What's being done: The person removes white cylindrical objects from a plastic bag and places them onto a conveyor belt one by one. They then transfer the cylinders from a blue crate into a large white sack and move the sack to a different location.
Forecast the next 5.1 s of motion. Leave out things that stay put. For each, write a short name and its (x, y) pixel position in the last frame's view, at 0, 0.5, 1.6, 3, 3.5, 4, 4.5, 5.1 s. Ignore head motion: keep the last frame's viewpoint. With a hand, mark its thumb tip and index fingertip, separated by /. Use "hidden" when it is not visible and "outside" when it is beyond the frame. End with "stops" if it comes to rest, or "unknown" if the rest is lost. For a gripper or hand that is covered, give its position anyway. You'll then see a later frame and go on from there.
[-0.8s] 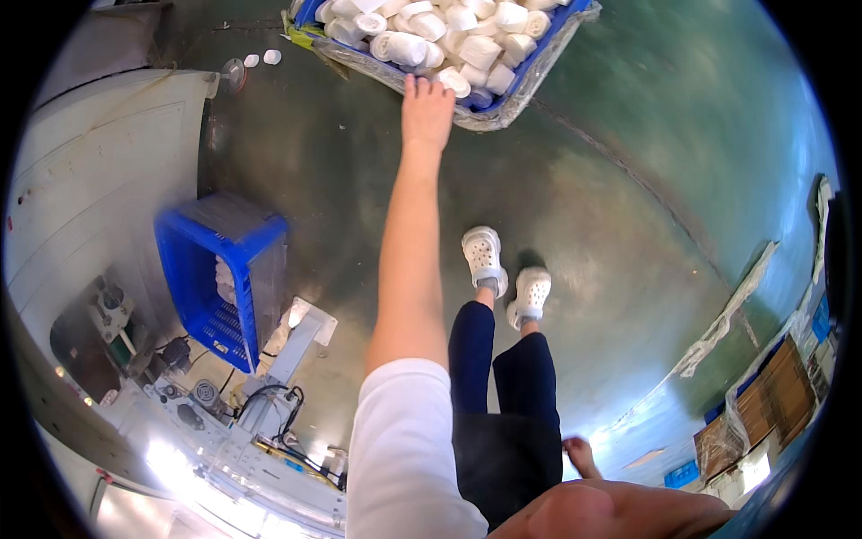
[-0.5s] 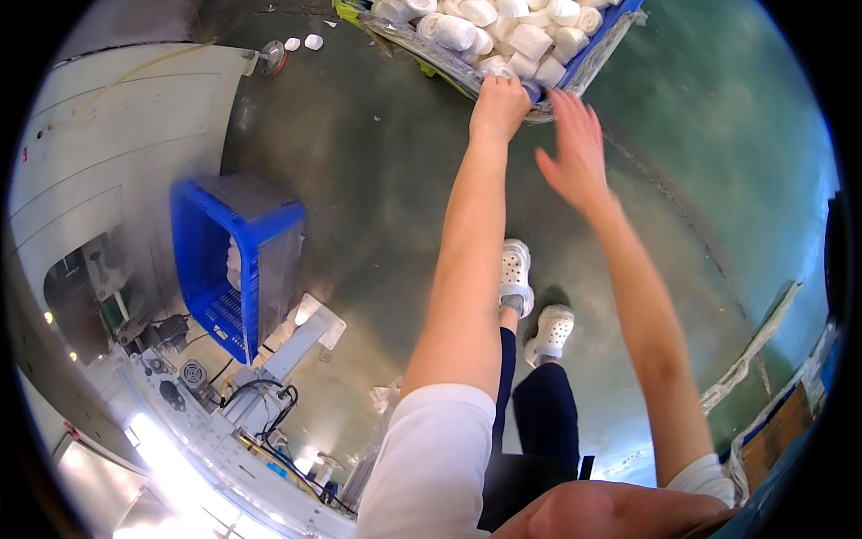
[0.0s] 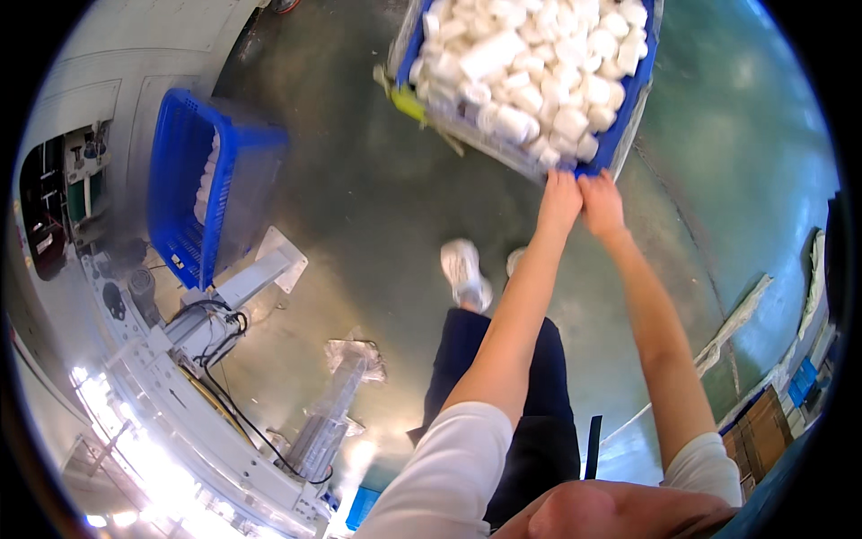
blue crate full of white cylinders: (528, 65) (537, 148) (506, 298) (461, 468) (460, 474) (443, 481) (415, 496) (394, 502)
left hand: (566, 198)/(568, 189) (459, 245)/(459, 237) (460, 367)/(441, 354) (433, 473)/(440, 469) (420, 478)/(425, 477) (408, 492)/(414, 489) (385, 496)/(385, 493) (371, 500)/(375, 498)
right hand: (586, 201)/(583, 190) (550, 297)/(557, 271) (527, 370)/(536, 359) (479, 469)/(479, 468) (458, 481)/(457, 480) (449, 491)/(450, 490) (414, 499)/(414, 498) (404, 506)/(407, 505)

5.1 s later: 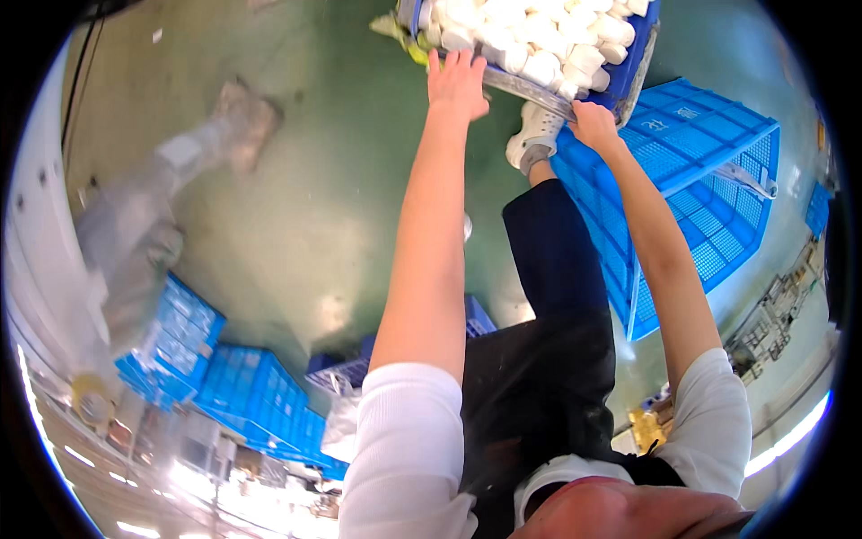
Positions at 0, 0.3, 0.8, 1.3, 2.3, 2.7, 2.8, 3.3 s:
blue crate full of white cylinders: (536, 38) (537, 48) (514, 113) (514, 142) (511, 127) (507, 131) (509, 127) (518, 113)
left hand: (473, 102)/(479, 67) (448, 140)/(430, 106) (520, 261)/(511, 233) (547, 297)/(536, 278) (557, 266)/(549, 272) (555, 253)/(558, 249) (550, 252)/(555, 248) (515, 254)/(525, 249)
right hand: (572, 127)/(577, 120) (517, 182)/(526, 174) (587, 233)/(585, 226) (601, 265)/(600, 246) outside outside outside outside

